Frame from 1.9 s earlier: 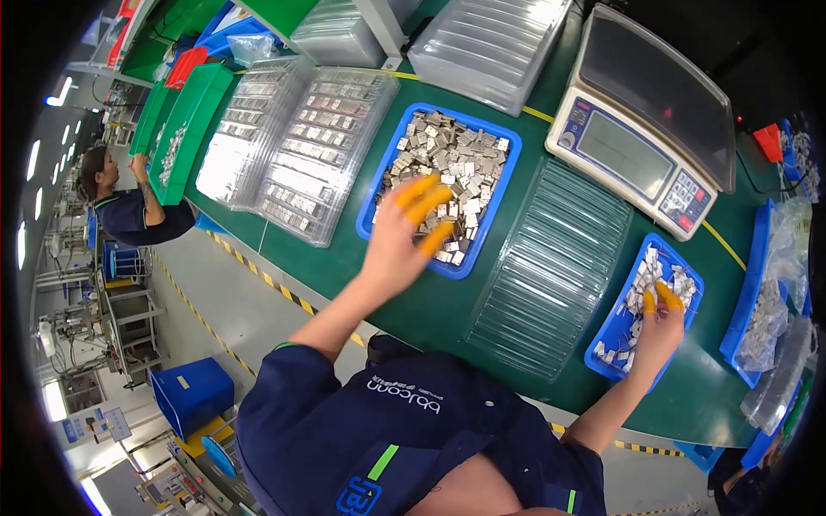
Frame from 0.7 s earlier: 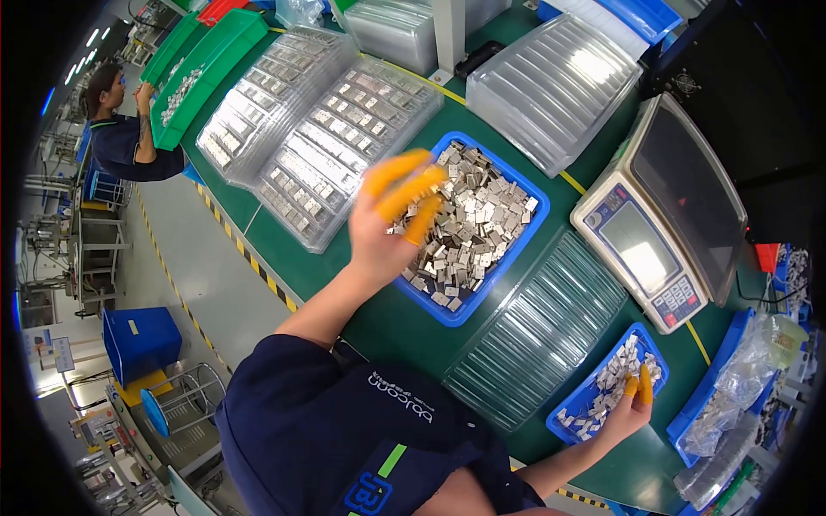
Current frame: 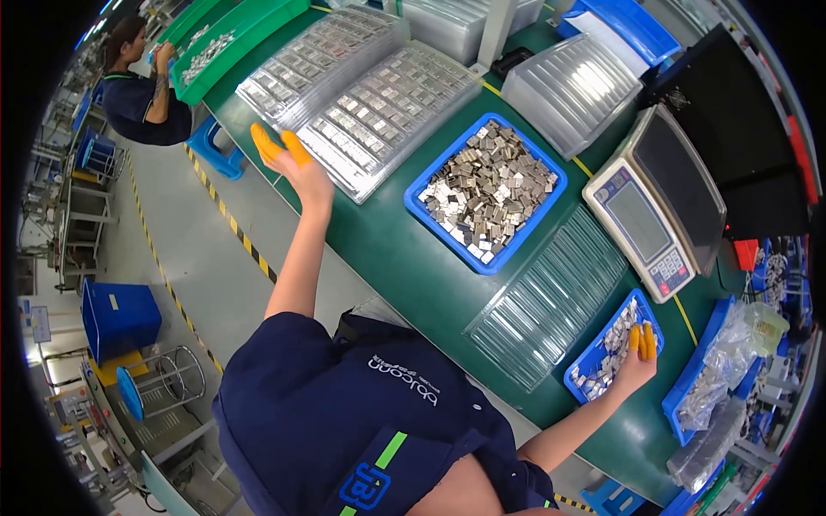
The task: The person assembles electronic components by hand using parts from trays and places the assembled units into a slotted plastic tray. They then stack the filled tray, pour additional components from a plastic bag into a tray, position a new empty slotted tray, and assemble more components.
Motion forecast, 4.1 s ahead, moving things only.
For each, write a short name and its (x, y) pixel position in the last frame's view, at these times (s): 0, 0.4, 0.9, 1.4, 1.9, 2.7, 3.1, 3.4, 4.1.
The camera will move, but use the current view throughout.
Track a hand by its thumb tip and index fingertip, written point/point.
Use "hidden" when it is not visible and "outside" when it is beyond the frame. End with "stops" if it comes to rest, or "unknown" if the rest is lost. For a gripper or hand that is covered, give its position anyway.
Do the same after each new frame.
small metal connector shell: hidden hidden hidden hidden hidden (520, 293) (557, 237) (548, 272) (549, 253)
small white connector insert: hidden hidden hidden hidden (607, 327) (618, 287) (594, 271) (571, 266) (569, 265)
left hand: (288, 137)/(258, 127) (469, 158)/(471, 139) (484, 166)/(476, 154) (509, 203)/(500, 191) (511, 315)/(516, 306) (514, 297)/(518, 288) (552, 241)/(560, 230) (548, 268)/(555, 267) (542, 264)/(548, 251)
right hand: (636, 334)/(645, 326) (648, 336)/(653, 332) (636, 329)/(639, 316) (609, 319)/(621, 311) (598, 338)/(607, 329) (608, 306)/(625, 289) (588, 281)/(593, 265) (569, 279)/(577, 265) (571, 278)/(579, 267)

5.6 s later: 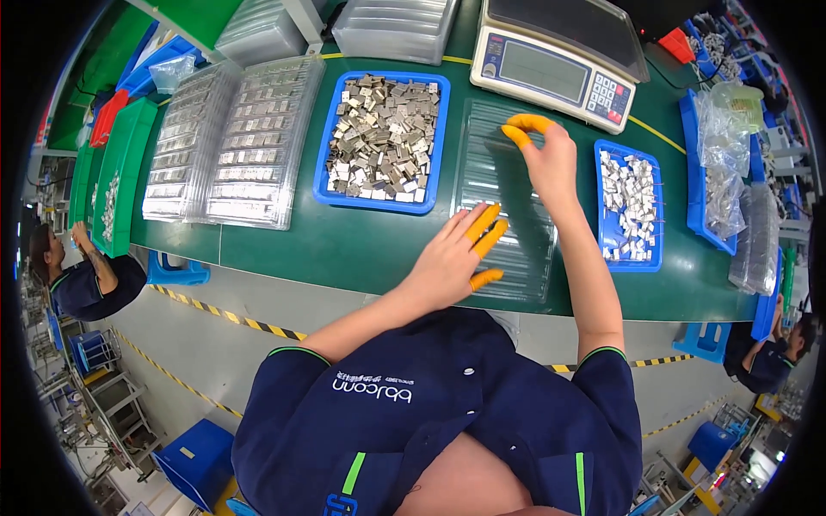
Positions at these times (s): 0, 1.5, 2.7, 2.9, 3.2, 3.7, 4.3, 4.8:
clear slotted plastic tray: (507, 200) (505, 221) stops
small metal connector shell: hidden hidden hidden (413, 118) (430, 121) (468, 149) (471, 145) (476, 134)
small white connector insert: hidden hidden hidden hidden hidden (646, 164) (637, 158) (490, 135)
left hand: (497, 271)/(504, 226) (411, 160)/(409, 144) (398, 137)/(394, 125) (409, 115)/(409, 109) (420, 129)/(425, 114) (457, 154)/(465, 141) (463, 149)/(466, 134) (469, 139)/(470, 127)
right hand: (513, 134)/(516, 124) (527, 159)/(514, 141) (610, 191)/(616, 190) (621, 191)/(628, 191) (627, 187)/(634, 180) (648, 172)/(648, 159) (638, 170)/(642, 159) (499, 143)/(491, 128)

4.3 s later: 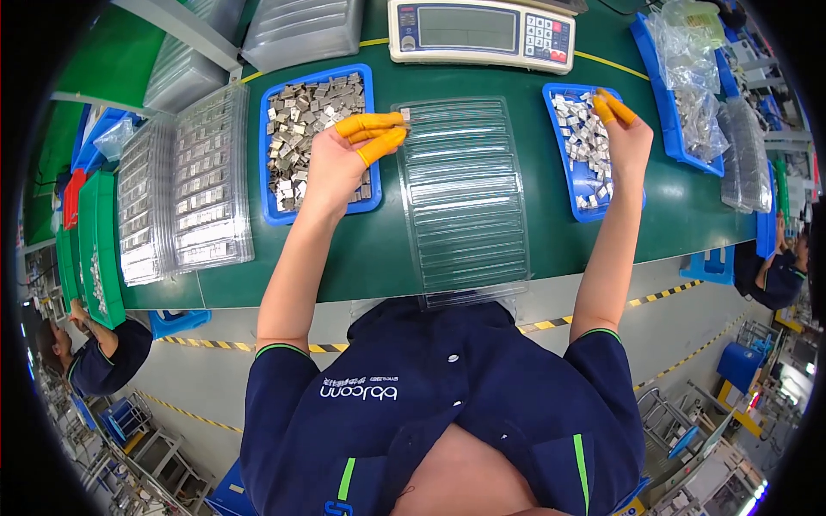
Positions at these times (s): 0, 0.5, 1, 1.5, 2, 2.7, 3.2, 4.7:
small metal connector shell: (407, 126) (408, 115) (420, 117) (429, 136) (421, 125) (410, 112) stops
small white connector insert: (595, 95) (417, 113) (428, 116) (432, 133) hidden hidden hidden hidden
left hand: (395, 135)/(397, 118) (398, 123)/(399, 110) (407, 129)/(407, 115) (415, 138)/(414, 121) (430, 184)/(428, 161) (344, 154)/(336, 139) (357, 143)/(346, 131) (412, 159)/(414, 142)
right hand: (599, 108)/(602, 96) (428, 119)/(418, 105) (443, 125)/(433, 108) (438, 135)/(428, 124) (445, 106)/(442, 93) (563, 109)/(563, 97) (587, 150)/(592, 141) (474, 157)/(472, 138)

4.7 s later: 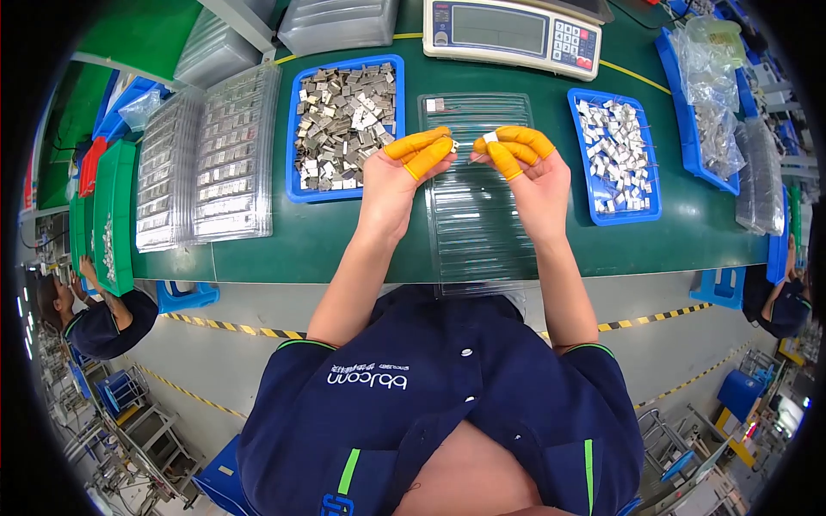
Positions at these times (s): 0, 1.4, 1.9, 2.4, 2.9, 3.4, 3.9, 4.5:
small metal connector shell: (453, 144) (449, 167) (425, 143) (451, 105) stops
small metal connector shell: hidden hidden hidden hidden hidden hidden (365, 100) (497, 172)
small white connector insert: hidden hidden hidden hidden hidden hidden (615, 167) (506, 172)
left hand: (439, 146)/(441, 132) (455, 178)/(449, 169) (427, 151)/(430, 153) (392, 151)/(390, 139) (369, 130)/(364, 116) (376, 116)/(369, 100) (364, 114)/(355, 94) (485, 184)/(485, 162)
right hand: (498, 149)/(497, 132) (468, 188)/(466, 154) (468, 164)/(464, 137) (477, 108)/(471, 98) (552, 111)/(549, 93) (607, 161)/(614, 153) (620, 177)/(628, 163) (525, 179)/(526, 160)

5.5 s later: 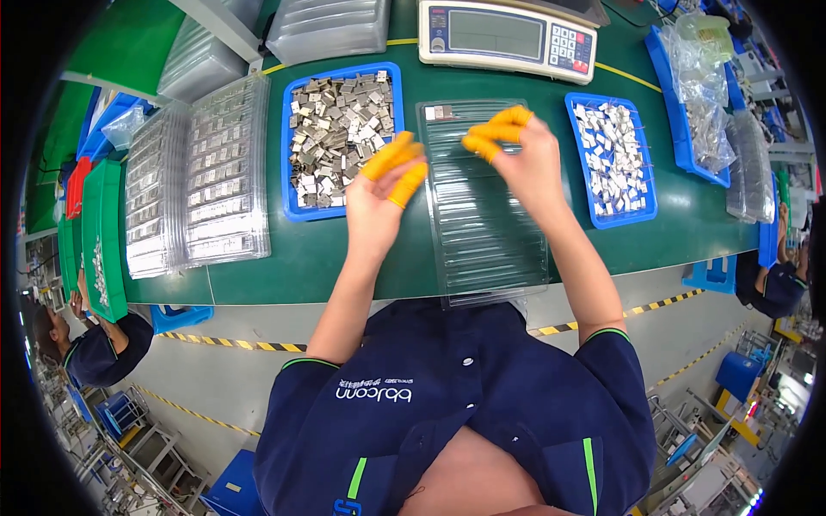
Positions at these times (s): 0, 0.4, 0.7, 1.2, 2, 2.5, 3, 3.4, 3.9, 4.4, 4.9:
small metal connector shell: (465, 139) (457, 110) stops
small metal connector shell: hidden hidden hidden hidden hidden (348, 119) (370, 132) (480, 168) (494, 201) (467, 108) (464, 107)
small white connector insert: hidden hidden hidden hidden hidden hidden hidden (516, 166) (500, 201) hidden hidden
left hand: (419, 170)/(413, 144) (363, 186)/(357, 168) (363, 160)/(361, 142) (363, 130)/(355, 113) (361, 127)/(352, 114) (344, 131)/(338, 117) (369, 150)/(361, 130) (469, 180)/(464, 155) (483, 206)/(482, 181) (392, 163)/(387, 142) (349, 145)/(344, 127)
right hand: (476, 148)/(482, 134) (473, 116)/(473, 107) (525, 109)/(523, 93) (602, 166)/(607, 160) (593, 160)/(602, 156) (591, 153)/(598, 145) (604, 149)/(605, 138) (528, 177)/(527, 156) (499, 208)/(494, 186) (488, 109)/(491, 98) (529, 107)/(533, 93)

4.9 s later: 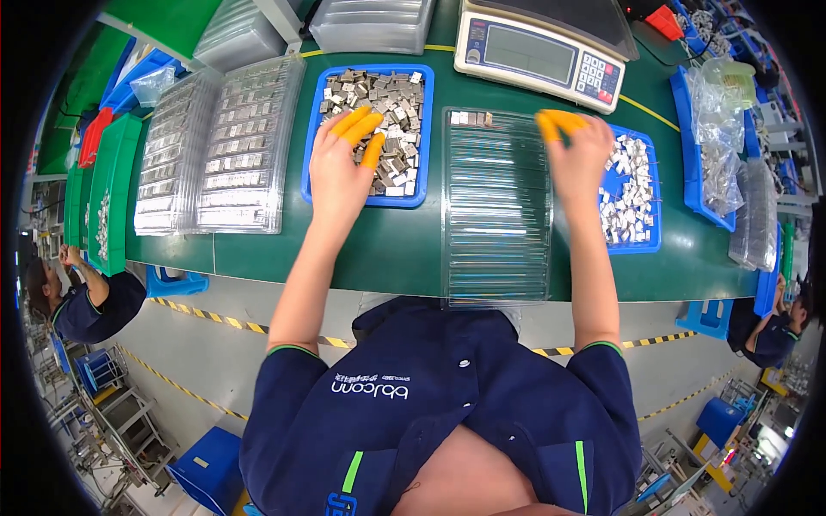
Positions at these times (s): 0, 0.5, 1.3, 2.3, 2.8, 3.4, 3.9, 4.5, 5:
small metal connector shell: hidden hidden hidden (406, 113) (498, 188) (495, 199) (506, 224) (492, 222) (470, 191)
small white connector insert: hidden hidden hidden hidden (533, 185) (507, 199) (515, 228) hidden hidden
left hand: (375, 138)/(373, 119) (468, 146)/(469, 117) (401, 96)/(392, 84) (398, 126)/(397, 108) (484, 194)/(485, 171) (479, 203)/(480, 183) (490, 231)/(494, 212) (478, 224)/(482, 205) (456, 193)/(461, 179)
right hand: (550, 128)/(556, 116) (520, 145)/(497, 120) (610, 155)/(611, 139) (607, 189)/(612, 175) (548, 193)/(543, 175) (521, 210)/(523, 186) (526, 236)/(524, 213) (498, 225)/(490, 213) (475, 192)/(467, 184)

